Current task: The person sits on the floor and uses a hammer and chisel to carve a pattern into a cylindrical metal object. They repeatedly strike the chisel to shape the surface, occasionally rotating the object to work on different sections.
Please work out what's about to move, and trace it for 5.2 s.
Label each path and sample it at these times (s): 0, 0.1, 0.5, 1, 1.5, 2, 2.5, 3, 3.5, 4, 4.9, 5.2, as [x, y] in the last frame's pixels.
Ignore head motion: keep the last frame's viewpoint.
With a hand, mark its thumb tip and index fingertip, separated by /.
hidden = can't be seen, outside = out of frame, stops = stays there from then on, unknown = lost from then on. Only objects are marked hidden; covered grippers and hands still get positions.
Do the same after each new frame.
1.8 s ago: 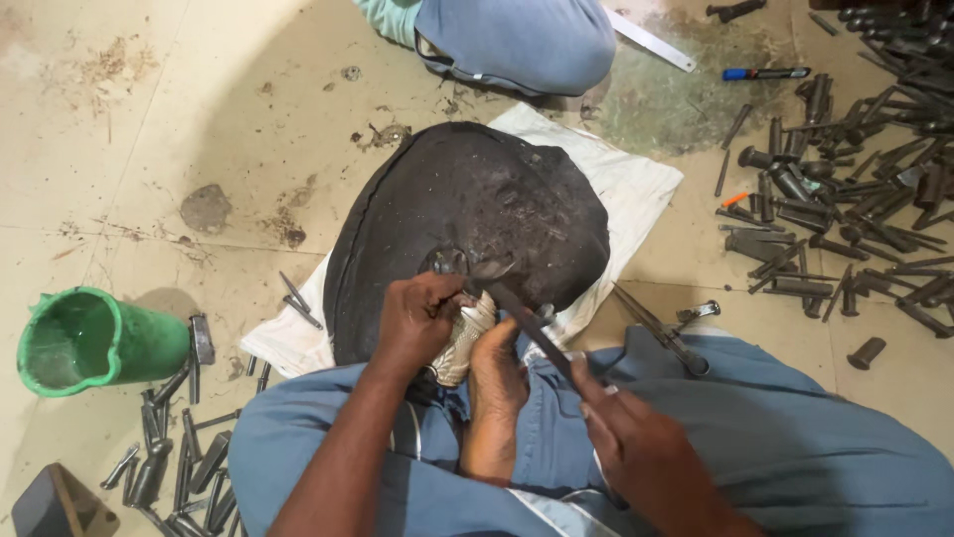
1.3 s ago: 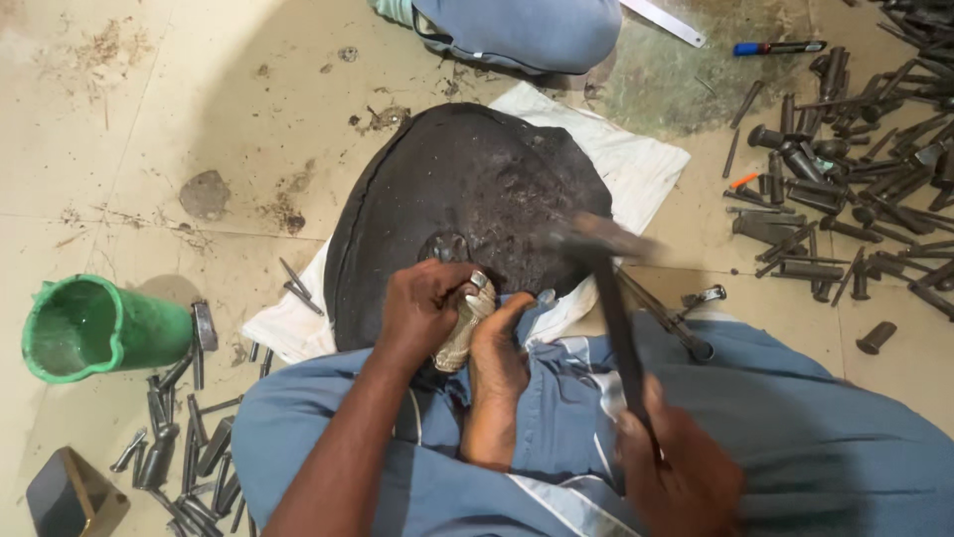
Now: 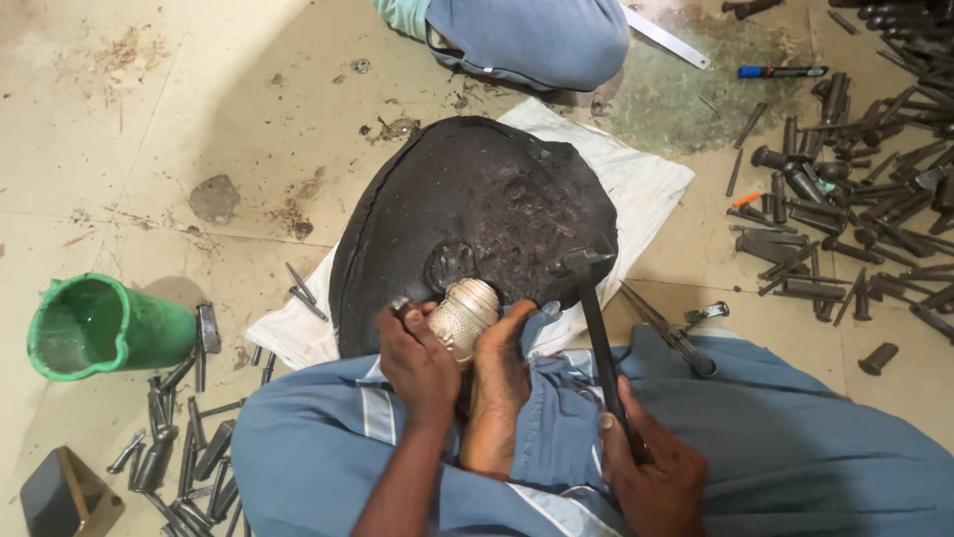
hammer with dark handle: [604, 355] [603, 350] [607, 343] [587, 285] [577, 280] [535, 312] [612, 311] [583, 342] [561, 349] [556, 365] [613, 376] [601, 361]
small steel chisel: [401, 309] [378, 300] [388, 289] [453, 257] [457, 264] [460, 271] [467, 277] [475, 284] [480, 290] [486, 296] [419, 308] [400, 300]
left hand: [410, 309]/[410, 307] [392, 300]/[390, 304] [394, 294]/[384, 287] [456, 270]/[463, 260] [450, 276]/[456, 251] [459, 281]/[465, 267] [464, 279]/[470, 264] [471, 288]/[473, 270] [478, 295]/[481, 276] [471, 305]/[487, 281] [423, 311]/[424, 301] [409, 306]/[408, 305]
right hand: [606, 426]/[619, 386] [606, 423]/[622, 386] [616, 426]/[631, 386] [620, 349]/[614, 294] [586, 339]/[579, 313] [578, 387]/[569, 331] [624, 379]/[636, 333] [602, 408]/[607, 363] [585, 426]/[586, 383] [574, 445]/[583, 401] [605, 440]/[624, 395] [602, 427]/[620, 385]

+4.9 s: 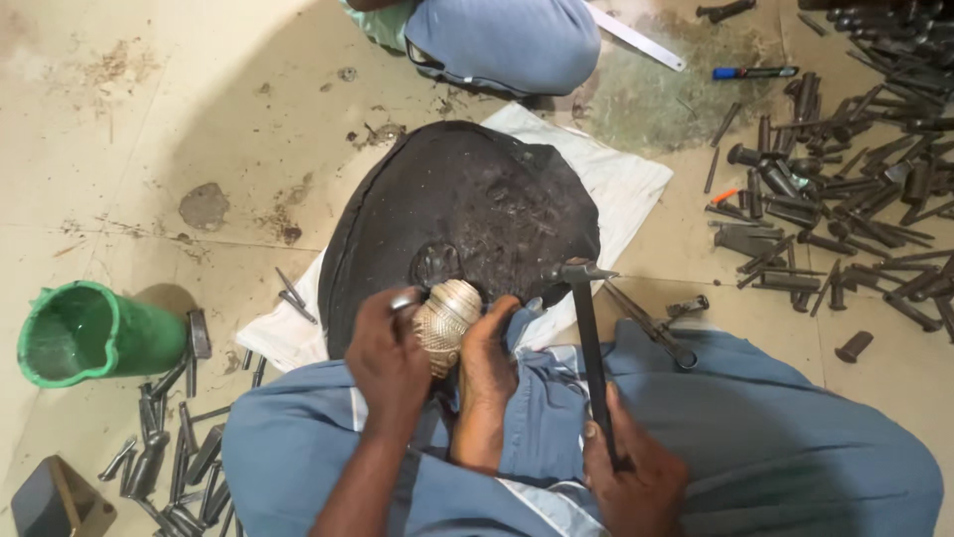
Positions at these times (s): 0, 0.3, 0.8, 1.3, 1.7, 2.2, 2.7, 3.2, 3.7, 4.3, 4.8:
hammer with dark handle: [593, 365] [582, 352] [580, 350] [554, 323] [535, 220] [486, 287] [558, 269] [521, 307] [553, 335] [536, 344] [574, 331]
small steel chisel: [402, 303] [386, 297] [375, 274] [419, 263] [422, 260] [421, 266] [426, 271] [436, 277] [444, 280] [455, 285] [443, 275]
left hand: [407, 306]/[407, 296] [394, 302]/[393, 301] [386, 286]/[374, 278] [427, 275]/[433, 267] [423, 274]/[434, 265] [426, 273]/[434, 270] [429, 275]/[437, 269] [438, 282]/[443, 270] [444, 285]/[448, 273] [447, 291]/[453, 275] [442, 282]/[441, 264]
right hand: [587, 428]/[605, 384] [583, 416]/[601, 374] [581, 418]/[594, 371] [577, 392]/[583, 344] [573, 330]/[592, 274] [526, 344]/[509, 285] [583, 340]/[588, 288] [570, 393]/[561, 348] [586, 382]/[587, 357] [565, 410]/[563, 374] [581, 392]/[591, 344]

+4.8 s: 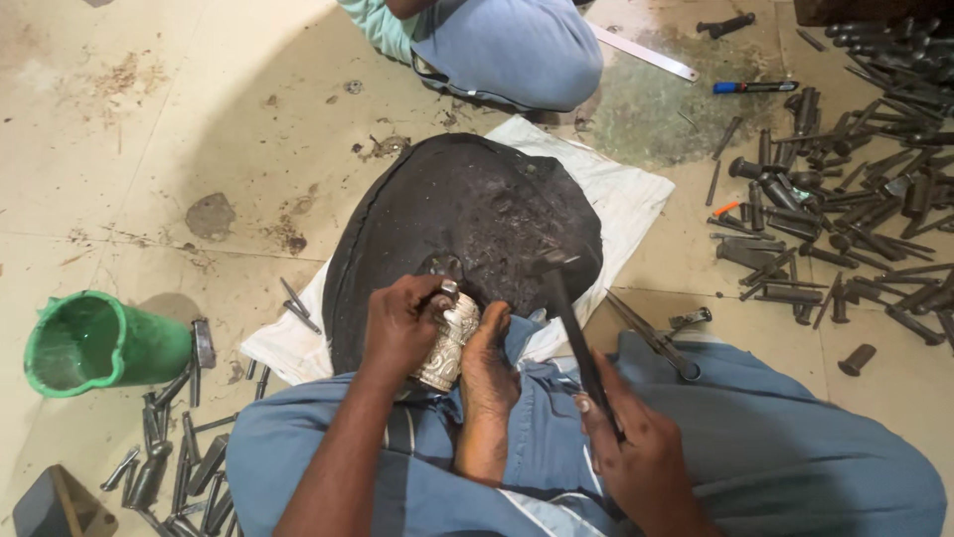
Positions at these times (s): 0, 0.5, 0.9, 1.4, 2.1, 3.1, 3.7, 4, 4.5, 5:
hammer with dark handle: [578, 346] [527, 346] [583, 352] [550, 371] [546, 390] [557, 347] [525, 355] [528, 350] [588, 335] [569, 314]
small steel chisel: [447, 289] [452, 299] [464, 301] [473, 309] [482, 319] [437, 287] [456, 297] [462, 302] [369, 314] [384, 295]
left hand: [447, 296]/[445, 278] [445, 309]/[448, 286] [444, 314]/[460, 291] [448, 324]/[468, 300] [471, 332]/[481, 312] [440, 298]/[445, 290] [450, 306]/[448, 289] [448, 314]/[457, 301] [380, 317]/[380, 314] [386, 299]/[376, 288]
right hand: [585, 408]/[595, 359] [549, 405]/[549, 356] [590, 411]/[603, 367] [563, 432]/[574, 387] [556, 443]/[569, 399] [575, 406]/[575, 360] [554, 414]/[546, 377] [563, 417]/[557, 381] [597, 397]/[605, 351] [581, 381]/[584, 330]

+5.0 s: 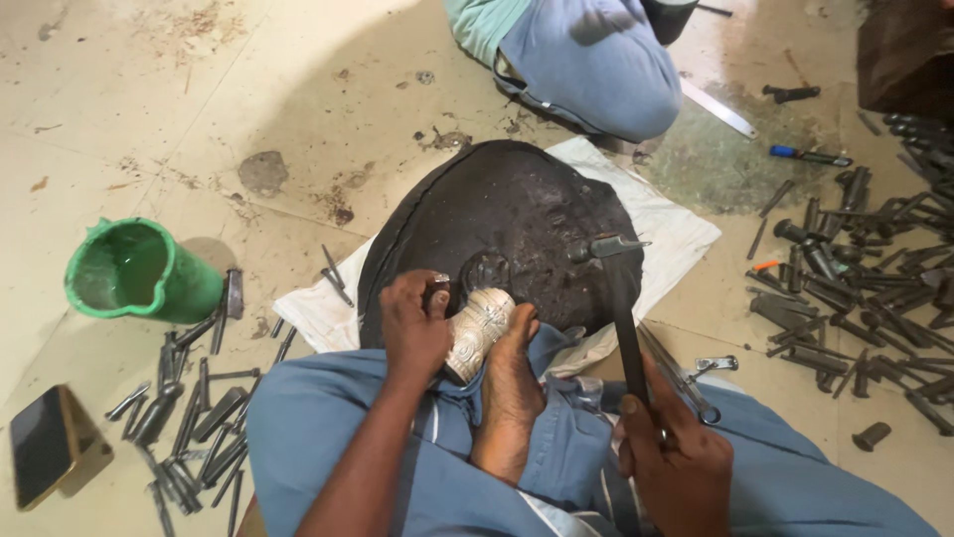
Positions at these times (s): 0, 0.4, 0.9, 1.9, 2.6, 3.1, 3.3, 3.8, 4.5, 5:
hammer with dark handle: [626, 336] [628, 304] [560, 292] [564, 334] [588, 363] [510, 348] [580, 329] [557, 348] [509, 333] [602, 380]
small steel chisel: [440, 282] [483, 269] [474, 270] [496, 287] [472, 292] [479, 300] [472, 294] [475, 298] [448, 287] [383, 300]
left hand: [440, 286]/[434, 273] [486, 280]/[495, 277] [480, 279]/[489, 277] [488, 294]/[496, 279] [467, 298]/[470, 284] [476, 302]/[474, 296] [467, 296]/[471, 283] [462, 304]/[473, 284] [453, 293]/[459, 284] [388, 305]/[376, 303]
right hand: [628, 403]/[639, 355] [642, 381]/[654, 327] [603, 349]/[593, 293] [613, 406]/[609, 359] [606, 423]/[620, 375] [553, 420]/[545, 360] [610, 427]/[623, 372] [574, 419]/[583, 374] [546, 406]/[547, 351] [612, 398]/[606, 374]

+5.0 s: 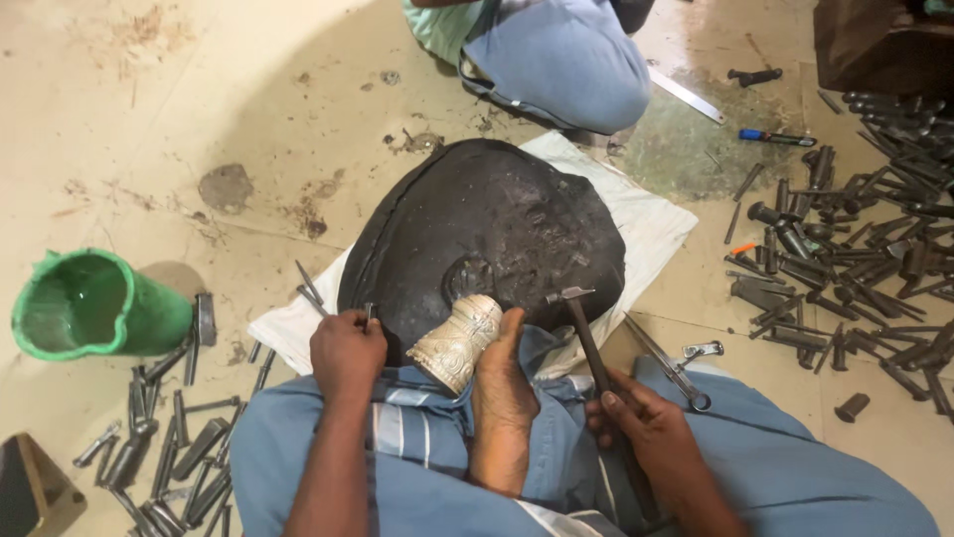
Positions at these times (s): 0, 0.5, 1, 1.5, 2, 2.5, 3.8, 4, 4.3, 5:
hammer with dark handle: [599, 380] [609, 387] [622, 380] [613, 395] stops
patterned silver cylinder: [455, 343] [479, 333] [437, 378] [504, 412] [548, 441] [550, 477] [564, 496] [539, 444] [485, 300] [486, 305]
small steel chisel: [368, 315] [330, 336] stops
left hand: [375, 320]/[361, 319] [491, 391]/[483, 286] [460, 433]/[429, 313] [549, 523]/[584, 331] outside/[704, 398] outside/[717, 452] outside/[518, 447] [531, 531]/[498, 401] [468, 355]/[443, 262] [475, 398]/[461, 355]
right hand: [610, 397]/[601, 372] [615, 399]/[600, 379] [602, 389]/[617, 350] [510, 385]/[511, 340] [579, 419]/[582, 371] [614, 464]/[617, 414] outside/[600, 433] [591, 497]/[560, 393] [519, 343]/[490, 260] [503, 340]/[489, 268]

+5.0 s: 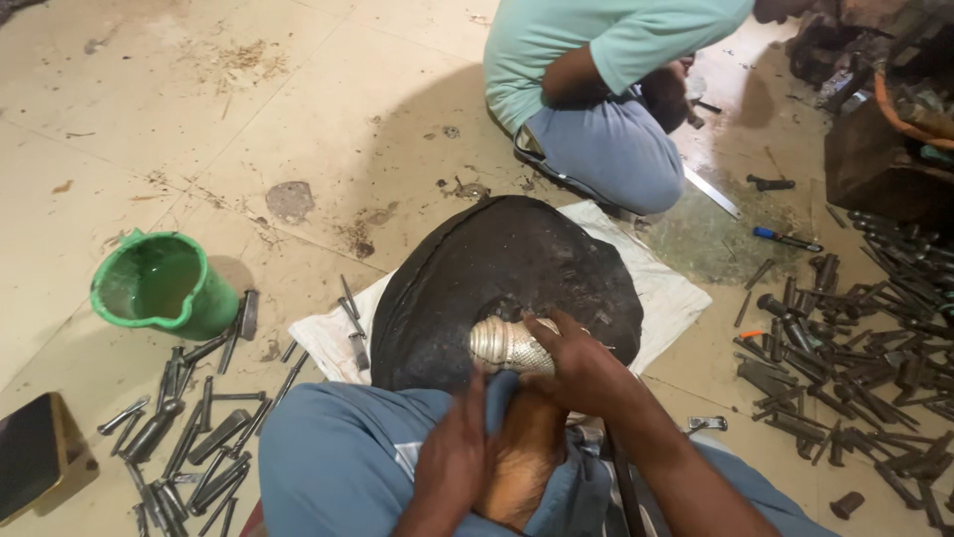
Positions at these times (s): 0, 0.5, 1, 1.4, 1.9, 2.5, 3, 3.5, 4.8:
hammer with dark handle: [620, 477] [620, 477] hidden hidden hidden [606, 418] [604, 401] hidden [649, 280]
small steel chisel: [359, 352] [359, 352] [359, 352] [359, 352] [359, 352] [347, 305] [305, 326] [74, 440] [509, 291]
left hand: [493, 431]/[487, 388] [476, 431]/[478, 410] [493, 450]/[490, 448] [485, 434]/[485, 395] [484, 428]/[483, 407] [360, 316]/[361, 319] [302, 309]/[304, 300] [61, 424]/[54, 420] [511, 302]/[514, 290]
right hand: [528, 379]/[525, 312] [518, 380]/[523, 321] [508, 383]/[539, 344] [504, 379]/[542, 357] [501, 375]/[543, 339] [603, 453]/[627, 418] [588, 434]/[606, 408] unknown

